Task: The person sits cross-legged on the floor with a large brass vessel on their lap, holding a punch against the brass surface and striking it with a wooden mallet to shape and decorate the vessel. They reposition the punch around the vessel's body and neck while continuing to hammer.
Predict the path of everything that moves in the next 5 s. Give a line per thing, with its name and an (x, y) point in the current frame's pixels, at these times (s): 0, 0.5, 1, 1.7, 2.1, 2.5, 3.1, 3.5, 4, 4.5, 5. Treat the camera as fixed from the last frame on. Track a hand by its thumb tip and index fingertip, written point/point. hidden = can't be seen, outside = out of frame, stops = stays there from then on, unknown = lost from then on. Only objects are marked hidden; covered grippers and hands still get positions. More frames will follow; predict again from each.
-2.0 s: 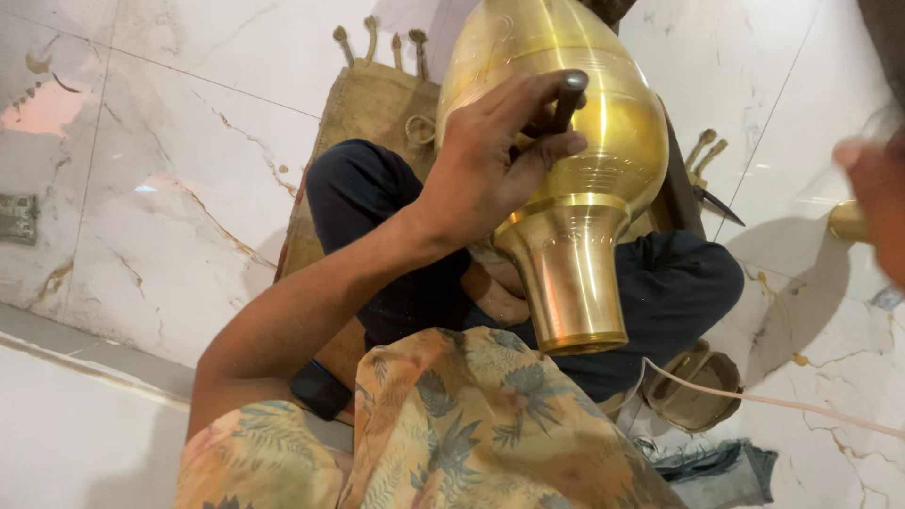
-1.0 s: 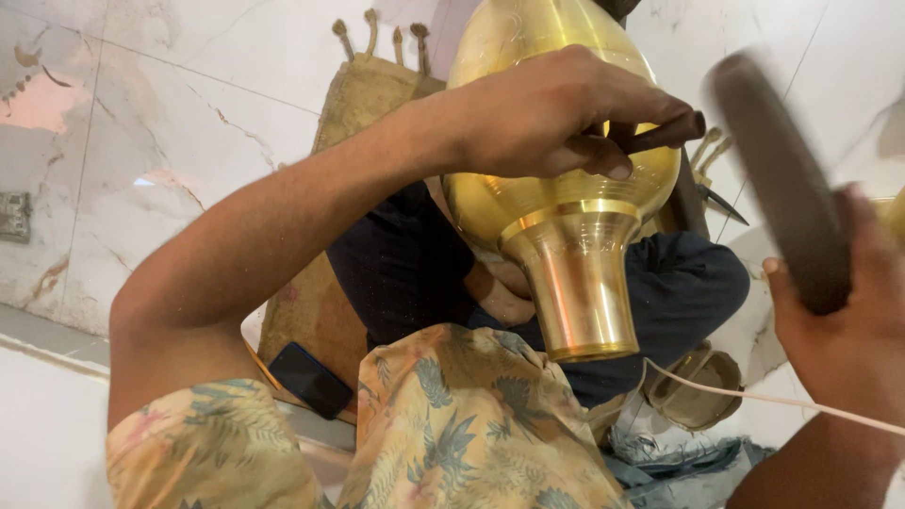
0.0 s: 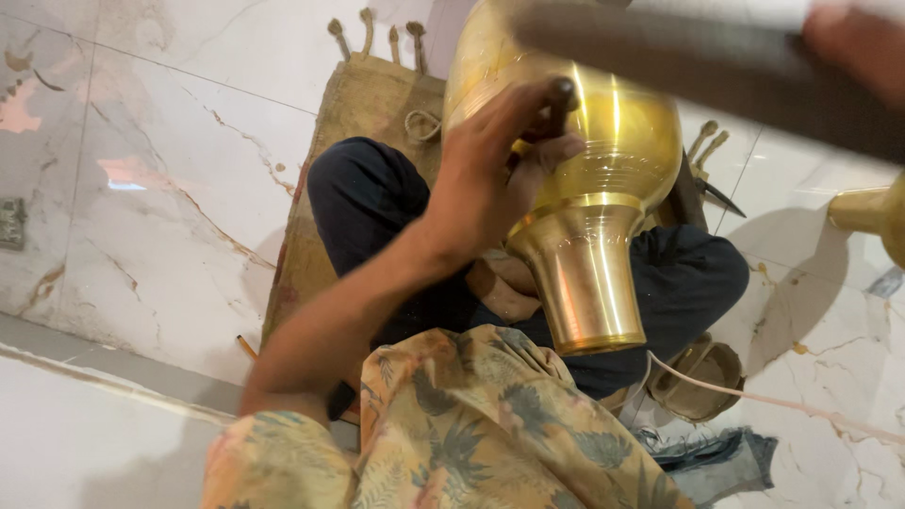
dark metal punch: (560, 107) (506, 144) (548, 109) (653, 143) (563, 101) (608, 116) (639, 175) (650, 127) (646, 136) (553, 117) (366, 96)
flat wooden mallet: (721, 71) (800, 35) (836, 42) (801, 258) (774, 140) outside (734, 227) (732, 229) (890, 256) (813, 45) outside
left hand: (572, 142)/(572, 88) (537, 147)/(503, 126) (567, 141)/(558, 87) (613, 164)/(682, 150) (577, 139)/(572, 68) (602, 148)/(635, 83) (610, 196)/(682, 166) (614, 155)/(684, 111) (623, 163)/(679, 116) (572, 151)/(567, 90) (405, 105)/(381, 88)
right hand: (787, 140)/(800, 105) (765, 113)/(759, 73) (793, 115)/(795, 51) (710, 285)/(812, 274) (778, 226)/(826, 196) (808, 188)/(860, 154) (713, 275)/(843, 252) (717, 288)/(802, 228) (806, 258)/(862, 243) (806, 107)/(803, 101) (804, 204)/(844, 169)

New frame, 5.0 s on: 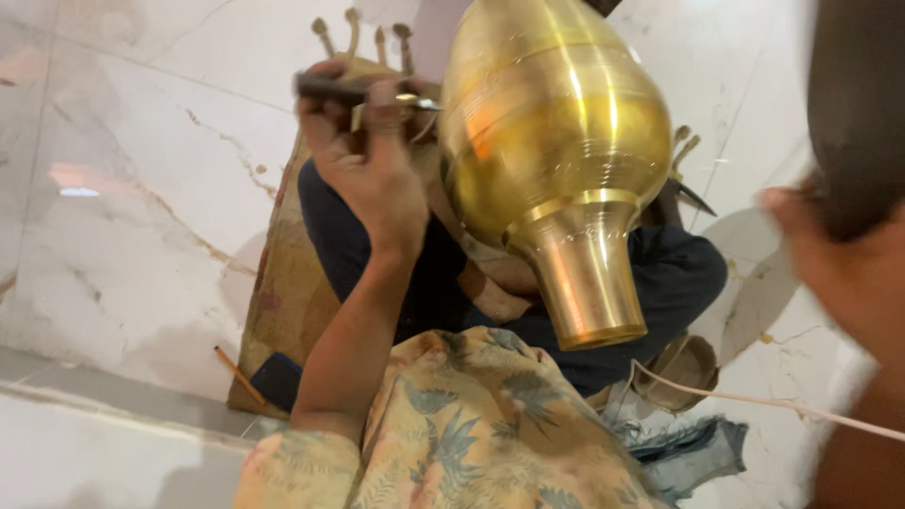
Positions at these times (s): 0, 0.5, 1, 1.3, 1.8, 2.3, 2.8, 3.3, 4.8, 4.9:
dark metal punch: (356, 95) (391, 74) (321, 175) (315, 151) (628, 116) (641, 139) (636, 140) (553, 98) (632, 149) (623, 37)
flat wooden mallet: (857, 120) (727, 191) (777, 248) (725, 221) (644, 212) (745, 187) (783, 232) (695, 94) (675, 210) (724, 209)
left hand: (396, 105)/(371, 87) (395, 64)/(377, 44) (340, 173)/(332, 166) (341, 151)/(325, 141) (607, 148)/(669, 100) (612, 163)/(669, 131) (611, 162)/(671, 126) (567, 134)/(568, 79) (616, 148)/(677, 123) (624, 93)/(665, 27)
right hand: (770, 203)/(805, 170) (623, 218)/(692, 185) (672, 254)/(728, 253) (631, 264)/(670, 250) (610, 282)/(672, 225) (676, 241)/(787, 199) (679, 252)/(738, 236) (760, 163)/(754, 78) (636, 260)/(714, 226) (634, 267)/(713, 226)

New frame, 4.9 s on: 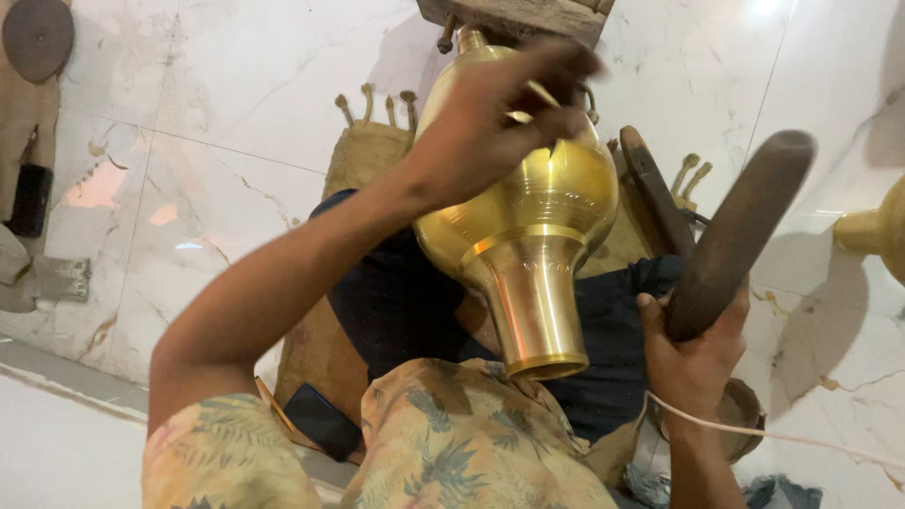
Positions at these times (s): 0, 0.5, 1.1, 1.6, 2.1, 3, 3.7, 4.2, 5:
dark metal punch: (568, 88) (545, 131) (607, 206) (593, 192) (619, 176) (506, 133) (612, 171) (603, 172) (473, 188)
flat wooden mallet: (735, 236) (818, 128) (792, 281) (695, 229) (804, 292) (719, 136) (841, 207) (849, 287) (643, 102)
left hand: (579, 135)/(604, 74) (549, 168)/(554, 98) (578, 223)/(636, 196) (570, 209)/(617, 178) (584, 196)/(646, 162) (535, 161)/(522, 109) (582, 195)/(640, 151) (577, 197)/(627, 156) (510, 188)/(486, 176)
right hand: (645, 301)/(726, 254) (739, 209)/(785, 152) (660, 293)/(729, 274) (685, 293)/(750, 272) (714, 275)/(847, 231) (772, 230)/(794, 140) (751, 282)/(823, 240) (751, 281)/(804, 272) (720, 136)/(732, 116)

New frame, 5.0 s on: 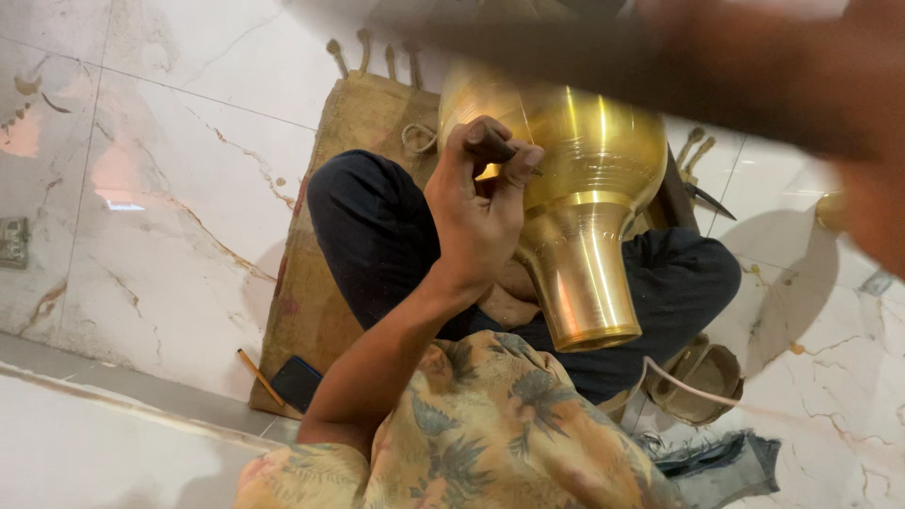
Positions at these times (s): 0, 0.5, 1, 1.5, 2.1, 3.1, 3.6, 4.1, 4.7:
dark metal punch: (498, 150) (512, 141) (620, 130) (631, 60) (574, 112) (624, 140) (640, 147) (532, 125) (383, 127)
flat wooden mallet: (665, 68) (607, 77) (808, 180) (826, 267) (759, 102) (771, 189) (838, 237) (848, 59) (811, 160)
left hand: (539, 152)/(513, 138) (542, 140)/(517, 119) (607, 161)/(657, 109) (631, 119)/(671, 57) (579, 151)/(579, 84) (601, 171)/(653, 121) (603, 174)/(662, 130) (557, 157)/(546, 103) (378, 93)/(358, 81)
right hand: (741, 109)/(752, 89) (721, 138)/(737, 95) (785, 242)/(837, 208) (701, 289)/(800, 269) (802, 145)/(799, 163) (711, 272)/(822, 217) (776, 256)/(833, 232) (786, 132)/(808, 115) (697, 200)/(794, 150)

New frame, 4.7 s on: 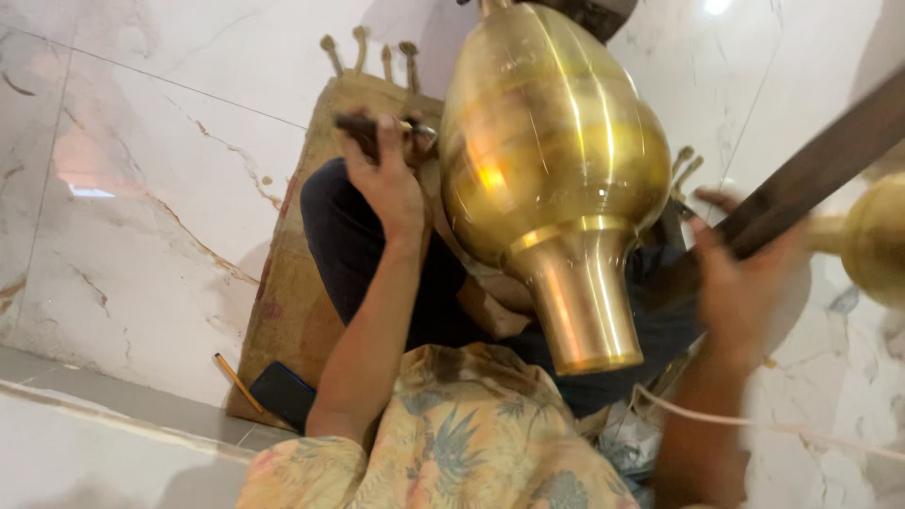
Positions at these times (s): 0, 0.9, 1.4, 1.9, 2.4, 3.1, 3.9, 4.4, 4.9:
dark metal punch: (379, 130) (369, 49) (650, 162) (633, 170) (636, 158) (564, 111) (552, 112) (630, 183) (598, 116)
flat wooden mallet: (799, 187) (772, 291) (644, 227) (684, 234) (773, 246) (727, 93) (791, 75) (755, 262) (637, 190)
left hand: (376, 96)/(355, 81) (403, 50)/(378, 18) (619, 185)/(685, 145) (600, 183)/(664, 165) (603, 183)/(663, 157) (574, 145)/(585, 93) (575, 143)/(573, 93) (597, 189)/(633, 179) (594, 152)/(621, 83)
right hand: (688, 219)/(782, 176) (663, 275)/(717, 278) (594, 286)/(662, 238) (635, 272)/(706, 247) (648, 272)/(706, 251) (743, 183)/(794, 79) (763, 137)/(812, 18) (647, 287)/(705, 264) (647, 264)/(697, 197)

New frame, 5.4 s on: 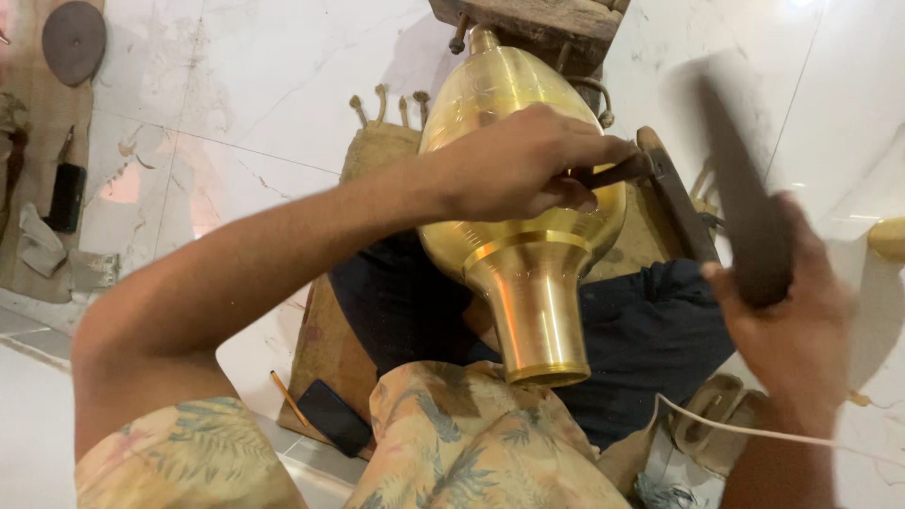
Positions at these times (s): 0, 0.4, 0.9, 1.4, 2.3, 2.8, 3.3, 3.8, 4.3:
dark metal punch: (615, 174) (621, 217) (622, 171) (622, 175) (599, 141) (634, 179) (628, 175) (543, 144) (482, 173)
flat wooden mallet: (740, 191) (775, 277) (710, 237) (819, 255) (766, 148) (749, 214) (828, 262) (708, 106) (637, 65)
left hand: (590, 200)/(640, 155) (584, 237)/(636, 220) (593, 205)/(642, 161) (596, 202)/(649, 159) (591, 169)/(618, 112) (604, 206)/(665, 163) (593, 202)/(648, 160) (550, 174)/(545, 134) (518, 173)/(487, 159)
right hand: (712, 274)/(781, 222) (649, 303)/(720, 282) (655, 307)/(725, 264) (711, 280)/(791, 240) (720, 254)/(804, 154) (715, 297)/(785, 241) (721, 270)/(805, 236) (764, 162)/(772, 154) (730, 159)/(746, 126)

